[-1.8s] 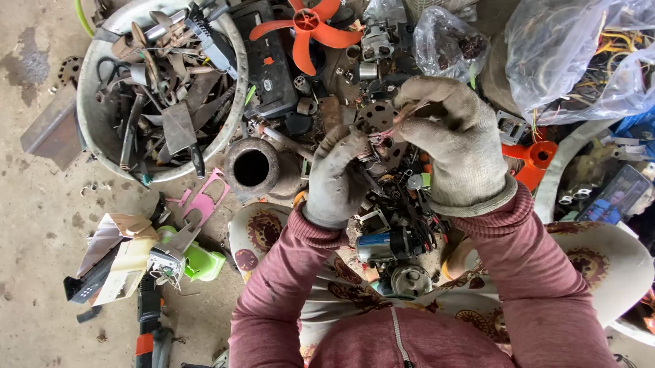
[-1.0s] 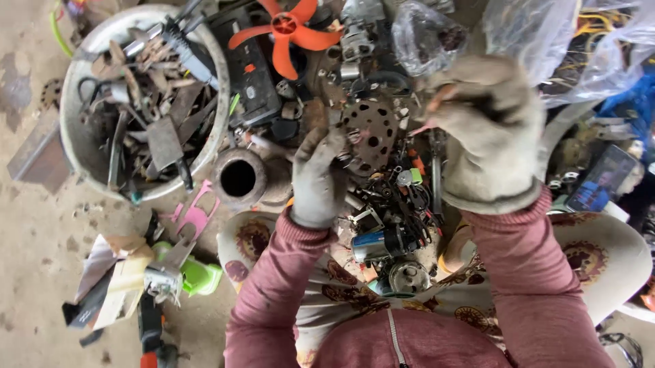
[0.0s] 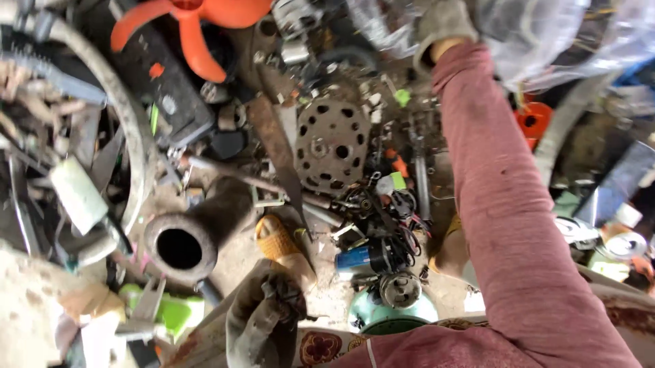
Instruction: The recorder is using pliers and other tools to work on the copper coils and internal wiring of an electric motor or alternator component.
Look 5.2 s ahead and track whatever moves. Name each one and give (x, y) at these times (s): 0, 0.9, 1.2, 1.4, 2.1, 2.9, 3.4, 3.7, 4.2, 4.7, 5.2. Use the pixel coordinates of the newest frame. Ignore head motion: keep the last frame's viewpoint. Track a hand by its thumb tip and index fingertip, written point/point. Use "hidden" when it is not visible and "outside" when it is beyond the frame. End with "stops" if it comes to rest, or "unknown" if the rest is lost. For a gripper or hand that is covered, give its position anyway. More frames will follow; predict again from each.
small ribbed metal coil component: (283, 294) (295, 311) (296, 319) (292, 321) (303, 318) (344, 318) (302, 278) (285, 260) (298, 286) (232, 273) (215, 262)
orange-handled screwdriver: (392, 154) (392, 154) (392, 154) (392, 154) (392, 154) (392, 154) (392, 154) (392, 154) (369, 148) (381, 122) (378, 306)
left hand: (271, 304)/(276, 279) (296, 327)/(290, 311) (295, 348)/(281, 332) (263, 319)/(274, 277) (278, 303)/(305, 271) (343, 313)/(328, 305) (310, 294)/(313, 260) (275, 267)/(281, 252) (272, 273)/(307, 255) (187, 267)/(187, 218) (136, 256)/(125, 194)
right hand: (421, 14)/(418, 8) (322, 325)/(315, 315) (320, 313)/(321, 307) (307, 313)/(315, 316) (322, 333)/(310, 327) (362, 338)/(342, 331) (390, 252)/(388, 241) (387, 189)/(392, 175) (377, 160)/(380, 144) (404, 162)/(408, 137) (398, 344)/(378, 301)

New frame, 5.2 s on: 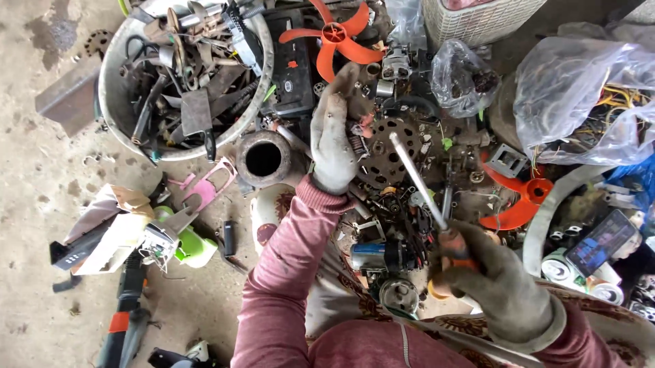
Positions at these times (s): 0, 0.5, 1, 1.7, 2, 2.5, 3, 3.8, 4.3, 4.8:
small ribbed metal coil component: (360, 136) (374, 135) (371, 134) (365, 124) (361, 137) (372, 151) (375, 154) (371, 158) (371, 169) (373, 179)
orange-handled screwdriver: (447, 233) (435, 233) (440, 231) (444, 223) (448, 226) (466, 212) (451, 224) (461, 211) (447, 227) (438, 236)
left hand: (331, 99)/(341, 65) (360, 112)/(364, 78) (363, 110)/(369, 84) (346, 117)/(358, 97) (348, 128)/(363, 117) (367, 129)/(381, 110) (375, 142)/(384, 130) (359, 132)/(385, 137) (375, 155)/(376, 159) (376, 169)/(376, 171)
right hand: (447, 280)/(438, 245) (443, 276)/(431, 254) (467, 255)/(439, 244) (480, 269)/(455, 227) (468, 270)/(463, 227) (519, 260)/(485, 213) (473, 267)/(459, 223) (503, 242)/(482, 206) (458, 265)/(446, 225) (445, 266)/(441, 224)

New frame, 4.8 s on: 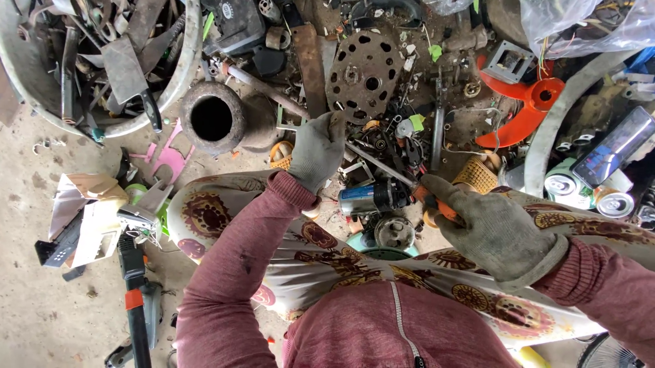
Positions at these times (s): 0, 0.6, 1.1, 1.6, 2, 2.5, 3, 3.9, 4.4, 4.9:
small ribbed metal coil component: (341, 131) (341, 120) (367, 146) (387, 136) (393, 133) (392, 141) (371, 141) (371, 147) (399, 161) (389, 175)
orange-handled screwdriver: (419, 190) (440, 162) (466, 129) (482, 74) (500, 153) (494, 137) (483, 66) (432, 193) hidden hidden
left hand: (342, 118)/(344, 120) (335, 113)/(341, 80) (387, 156)/(333, 68) (357, 151)/(313, 102) (399, 172)/(395, 135) (385, 161)/(390, 171) (367, 169)/(389, 159) (354, 157)/(388, 121) (379, 191)/(390, 177) (399, 183)/(403, 144)
right hand: (429, 220)/(422, 173) (456, 196)/(452, 145) (435, 171)/(454, 138) (403, 132)/(438, 105) (405, 152)/(462, 135) (410, 143)/(444, 118) (412, 126)/(437, 95) (436, 112)/(448, 84) (415, 171)/(427, 149) (391, 184)/(403, 161)

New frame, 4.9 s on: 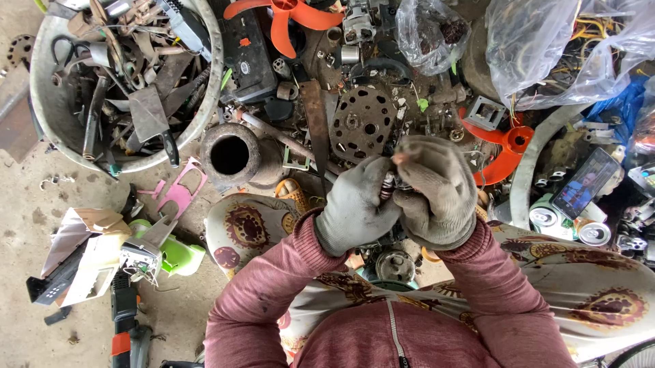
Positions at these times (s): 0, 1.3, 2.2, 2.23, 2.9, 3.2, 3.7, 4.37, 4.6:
small ribbed metal coil component: (389, 184) (374, 198) (396, 188) (397, 188) (395, 177) (401, 193) (393, 194) (393, 189) (389, 182)
left hand: (397, 195)/(399, 159) (386, 200)/(380, 186) (393, 204)/(393, 179) (392, 202)/(393, 180) (387, 185)/(378, 168) (389, 191)/(383, 160) (370, 191)/(378, 199) (378, 189)/(386, 198) (378, 167)/(387, 188)
right hand: (392, 188)/(401, 166) (389, 195)/(404, 185) (412, 193)/(409, 177) (411, 191)/(410, 175) (405, 190)/(422, 169) (402, 195)/(430, 185) (423, 215)/(429, 192) (408, 194)/(408, 158) (402, 174)/(409, 154)

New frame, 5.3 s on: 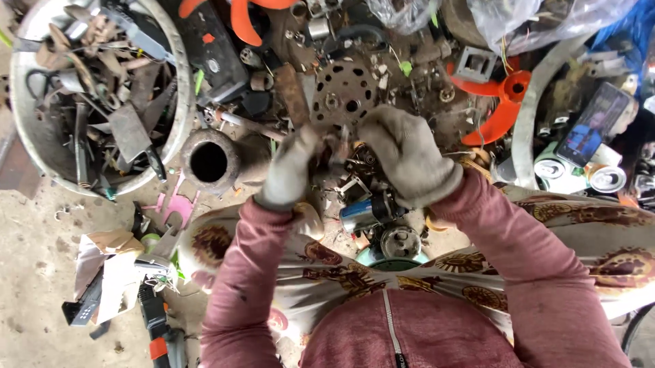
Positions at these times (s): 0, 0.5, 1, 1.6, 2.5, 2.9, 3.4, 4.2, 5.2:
small ribbed metal coil component: (339, 149) (343, 117) (338, 119) (339, 114) (339, 114) (339, 114) (342, 112) (346, 111) (340, 112)
long rusty flat blade: (293, 100) (293, 100) (293, 100) (293, 100) (303, 118) (304, 115) (331, 110) (340, 115) (346, 114)
metal-handled hammer: (416, 97) (416, 97) (416, 97) (416, 97) (422, 108) (428, 108) (415, 104) (422, 112) (422, 112)
left hand: (321, 152)/(335, 160) (347, 127)/(344, 115) (336, 126)/(336, 122) (332, 121)/(325, 120) (308, 143)/(310, 151) (314, 143)/(319, 152) (343, 149)/(346, 156) (347, 153)/(343, 159) (353, 153)/(345, 153)
right hand: (371, 126)/(362, 127) (353, 106)/(358, 113) (344, 115)/(351, 115) (362, 95)/(366, 85) (415, 124)/(436, 113) (428, 122)/(444, 114) (416, 124)/(434, 118) (362, 122)/(360, 103) (365, 127)/(365, 120)

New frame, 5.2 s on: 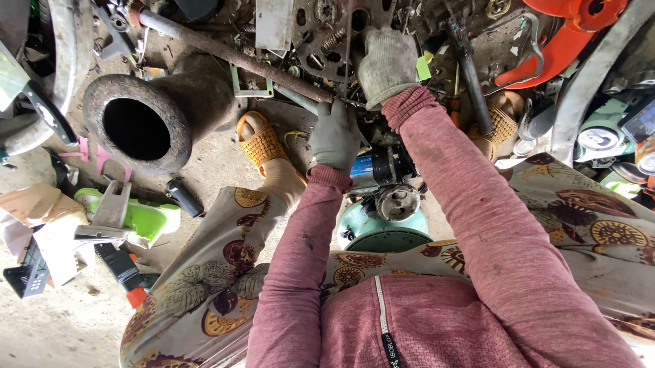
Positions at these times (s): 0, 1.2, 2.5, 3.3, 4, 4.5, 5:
long rusty flat blade: (348, 49) (352, 49) (352, 44) (341, 51) (356, 82) (362, 74) (370, 54)
metal-handled hammer: (464, 53) (464, 53) (401, 74) (390, 48) (373, 61) (395, 44) (422, 43)
left hand: (353, 109)/(340, 106) (350, 115)/(337, 111) (346, 117)/(336, 117) (347, 111)/(341, 115) (366, 112)/(356, 111) (343, 114)/(341, 115) (348, 113)/(341, 112)
right hand: (371, 60)/(372, 47) (374, 62)/(375, 40) (410, 101)/(423, 96) (390, 88)/(403, 80) (380, 96)/(402, 83) (397, 78)/(403, 69) (430, 71)/(437, 74)

